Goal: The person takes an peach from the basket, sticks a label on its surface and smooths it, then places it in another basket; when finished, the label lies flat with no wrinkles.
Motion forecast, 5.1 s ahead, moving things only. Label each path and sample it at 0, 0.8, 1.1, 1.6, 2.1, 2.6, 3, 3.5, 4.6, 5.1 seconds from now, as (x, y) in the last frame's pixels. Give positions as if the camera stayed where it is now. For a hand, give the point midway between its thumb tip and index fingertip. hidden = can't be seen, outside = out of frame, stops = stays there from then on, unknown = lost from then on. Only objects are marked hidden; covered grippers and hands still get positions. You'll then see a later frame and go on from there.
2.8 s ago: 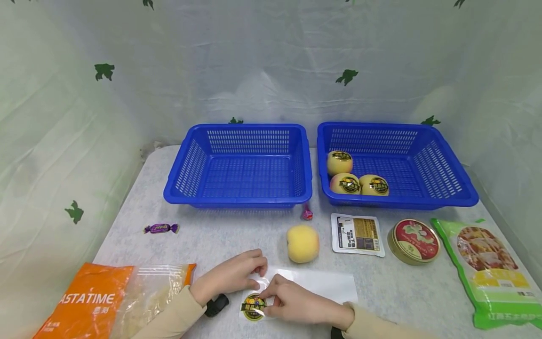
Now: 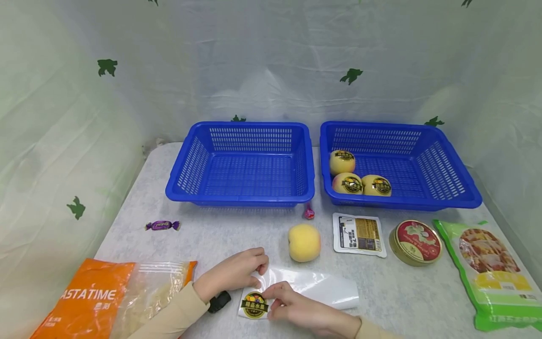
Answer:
black and gold label sticker: (255, 305) (254, 306) (257, 300) (259, 296) (259, 295) (259, 295) (260, 307) (303, 249) (308, 242) (307, 242)
right hand: (257, 308) (255, 308) (260, 291) (261, 288) (260, 289) (259, 287) (258, 296) (300, 238) (303, 231) (302, 227)

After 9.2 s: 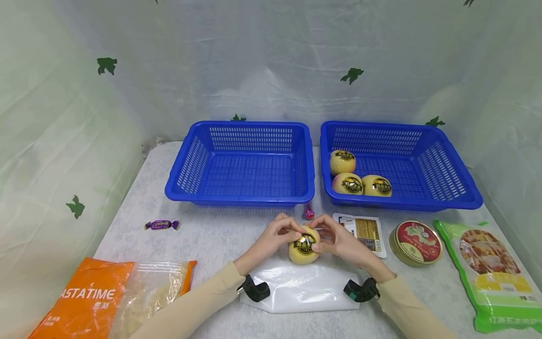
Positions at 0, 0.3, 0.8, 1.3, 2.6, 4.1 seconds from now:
yellow peach: (304, 246) (305, 246) (305, 246) (305, 246) (346, 187) (375, 160)
black and gold label sticker: (306, 244) (307, 245) (308, 245) (306, 245) (346, 183) (380, 156)
left hand: (294, 234) (295, 236) (294, 236) (294, 237) (345, 184) (374, 157)
right hand: (303, 237) (300, 239) (304, 233) (305, 232) (429, 203) (428, 202)

